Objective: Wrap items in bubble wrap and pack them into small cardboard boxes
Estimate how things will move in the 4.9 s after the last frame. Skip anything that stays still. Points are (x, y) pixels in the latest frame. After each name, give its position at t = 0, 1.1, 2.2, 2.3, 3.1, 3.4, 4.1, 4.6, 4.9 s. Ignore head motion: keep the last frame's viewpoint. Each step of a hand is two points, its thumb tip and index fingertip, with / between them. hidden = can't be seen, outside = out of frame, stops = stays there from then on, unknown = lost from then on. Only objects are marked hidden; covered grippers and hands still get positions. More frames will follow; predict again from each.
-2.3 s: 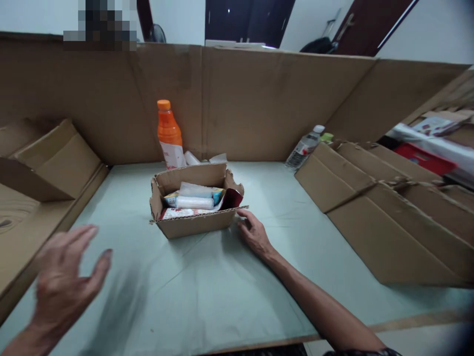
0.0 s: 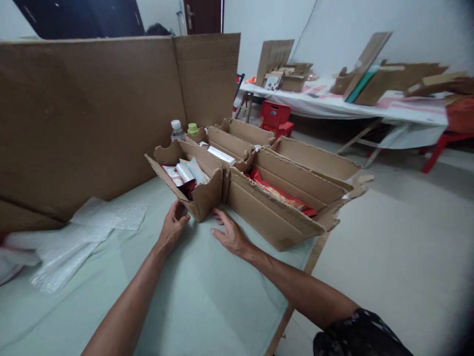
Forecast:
small cardboard box with red snack packets: hidden hidden outside outside (62, 321) (50, 326) (2, 339) (11, 323) (8, 322)
bubble wrap sheet: (118, 216) (118, 216) (118, 216) (118, 216) (124, 218) (133, 224) (149, 252) stops
right hand: (213, 229)/(210, 209) outside outside outside (128, 226)/(128, 219) (144, 230)/(144, 231) (104, 308)/(98, 272) (121, 223)/(112, 220) (112, 216)/(112, 220)

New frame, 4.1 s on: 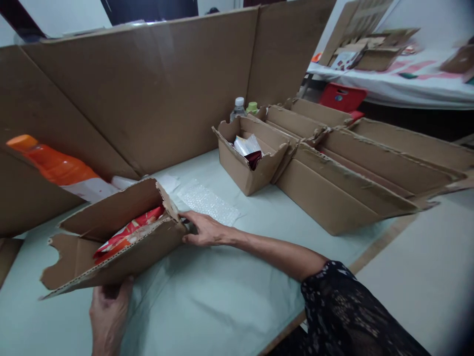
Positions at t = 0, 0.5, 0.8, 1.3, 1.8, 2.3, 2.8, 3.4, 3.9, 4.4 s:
small cardboard box with red snack packets: (118, 242) (118, 235) (119, 233) (123, 231) (124, 230) (126, 230) (118, 237) stops
bubble wrap sheet: (167, 184) (167, 184) (167, 184) (169, 181) (171, 179) (167, 167) (183, 168) (224, 241) (211, 282) (211, 294)
bubble wrap sheet: (210, 204) (210, 204) (210, 204) (210, 204) (210, 204) (210, 204) (210, 204) (210, 204) (210, 204) (211, 228)
left hand: (133, 272)/(120, 276) (133, 269)/(122, 270) (133, 269)/(123, 269) (133, 267)/(124, 269) (133, 268)/(125, 268) (132, 269)/(123, 268) (125, 311)/(89, 302) (222, 266)/(205, 249) (202, 299)/(193, 274) (194, 317)/(188, 295)
right hand: (182, 240)/(175, 216) (184, 187)/(177, 183) (176, 181)/(175, 184) (175, 182)/(178, 181) (176, 183)/(176, 183) (166, 157)/(173, 162) (183, 145)/(199, 155) (256, 300)/(262, 300) (246, 246)/(234, 238) (240, 250)/(232, 244)

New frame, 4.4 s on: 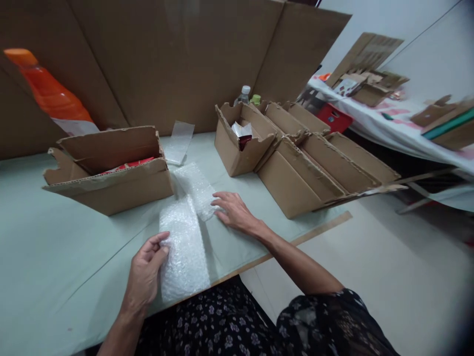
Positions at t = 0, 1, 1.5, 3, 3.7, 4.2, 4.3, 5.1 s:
bubble wrap sheet: (182, 249) (206, 191) (204, 192) (200, 200) (196, 199) (197, 221) (196, 220) (191, 234)
bubble wrap sheet: (197, 189) (204, 190) (202, 192) (200, 199) (196, 199) (197, 220) (196, 220) (191, 234)
left hand: (169, 245)/(166, 235) (202, 204)/(195, 197) (197, 203)/(192, 196) (196, 215)/(190, 203) (194, 224)/(192, 205) (190, 228)/(192, 222) (186, 220)/(187, 216) (186, 232)/(175, 213)
right hand: (216, 212)/(211, 207) (210, 185)/(207, 179) (210, 186)/(208, 177) (212, 224)/(204, 213) (209, 215)/(200, 212) (205, 225)/(197, 219) (200, 215)/(196, 207) (193, 233)/(195, 225)

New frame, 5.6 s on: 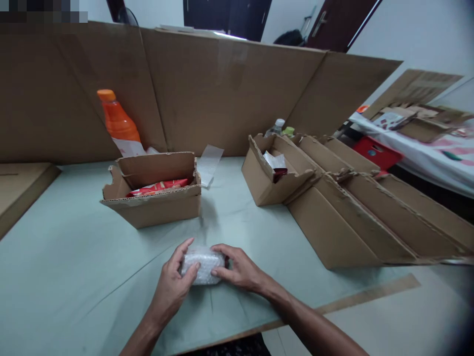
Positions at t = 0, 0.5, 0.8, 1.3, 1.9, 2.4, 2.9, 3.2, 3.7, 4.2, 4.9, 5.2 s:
small cardboard box with red snack packets: (156, 192) (156, 192) (153, 186) (153, 190) (154, 190) (150, 188) (158, 189) (152, 201) (146, 214) (210, 213) (278, 229) (287, 230)
bubble wrap sheet: (203, 266) (212, 220) (200, 162) (177, 185) (166, 200) (322, 221) stops
bubble wrap sheet: (203, 266) (211, 219) (199, 162) (176, 184) (165, 199) (329, 224) stops
left hand: (196, 261)/(192, 240) (150, 231)/(140, 207) (130, 213)/(129, 192) (131, 220)/(136, 209) (132, 221)/(136, 210) (117, 226)/(103, 203) (141, 217)/(131, 207) (129, 238)/(118, 227) (125, 247)/(117, 237) (185, 241)/(177, 226) (244, 217)/(234, 203) (254, 215)/(244, 204)
right hand: (212, 274)/(207, 254) (215, 216)/(216, 206) (194, 160)/(198, 150) (174, 175)/(172, 168) (167, 191)/(161, 194) (178, 185)/(173, 179) (192, 206)/(193, 185) (186, 215)/(188, 196) (194, 233)/(193, 206) (246, 246)/(248, 228) (295, 290)/(315, 272) (301, 293)/(319, 276)

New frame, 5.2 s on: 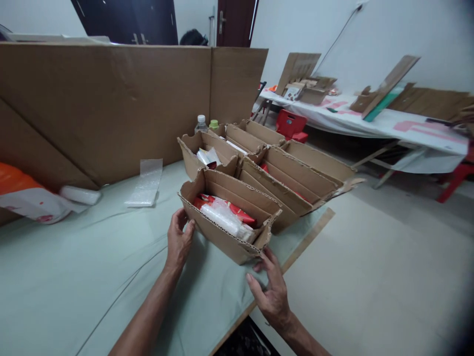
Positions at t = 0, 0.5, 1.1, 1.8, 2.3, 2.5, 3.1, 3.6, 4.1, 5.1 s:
small cardboard box with red snack packets: (228, 218) (235, 224) (256, 212) (255, 199) stops
narrow bubble wrap strip with a folded end: (146, 184) (146, 184) (146, 184) (146, 184) (146, 184) (146, 184) (138, 182) (110, 191) (107, 192) (104, 193)
left hand: (195, 217)/(187, 209) (200, 233)/(191, 224) (236, 241)/(228, 220) (240, 267)/(242, 247) (163, 273)/(168, 261) (128, 275)/(137, 267) (130, 279)/(139, 269) (129, 278)/(139, 268) (131, 279)/(140, 267) (74, 225)/(78, 222)
right hand: (252, 271)/(258, 249) (264, 277)/(269, 256) (259, 285)/(261, 261) (256, 271)/(254, 255) (211, 282)/(202, 277) (180, 262)/(168, 250) (150, 202)/(144, 195) (117, 210)/(110, 208) (112, 218)/(108, 212) (107, 225)/(104, 215)

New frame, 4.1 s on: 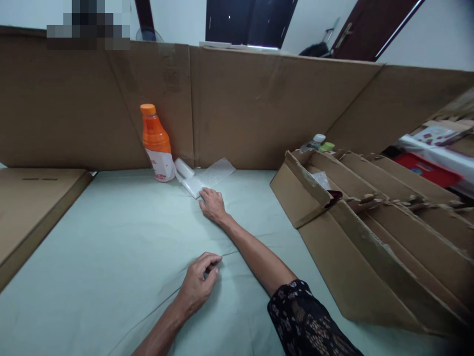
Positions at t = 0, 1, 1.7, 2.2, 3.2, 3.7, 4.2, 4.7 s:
narrow bubble wrap strip with a folded end: (208, 179) (207, 179) (206, 178) (205, 179) (195, 185) (195, 183) (189, 191) (189, 191)
left hand: (216, 269)/(223, 263) (188, 197)/(185, 194) (183, 185)/(182, 181) (178, 182)/(176, 182) (168, 188)/(161, 176) (180, 199)/(181, 194) (182, 231)/(179, 220) (180, 247)/(183, 236)
right hand: (200, 201)/(197, 194) (195, 205)/(195, 196) (197, 204)/(196, 197) (196, 204)/(196, 197) (200, 200)/(198, 197) (199, 203)/(196, 197) (200, 199)/(197, 197) (198, 217)/(197, 210)

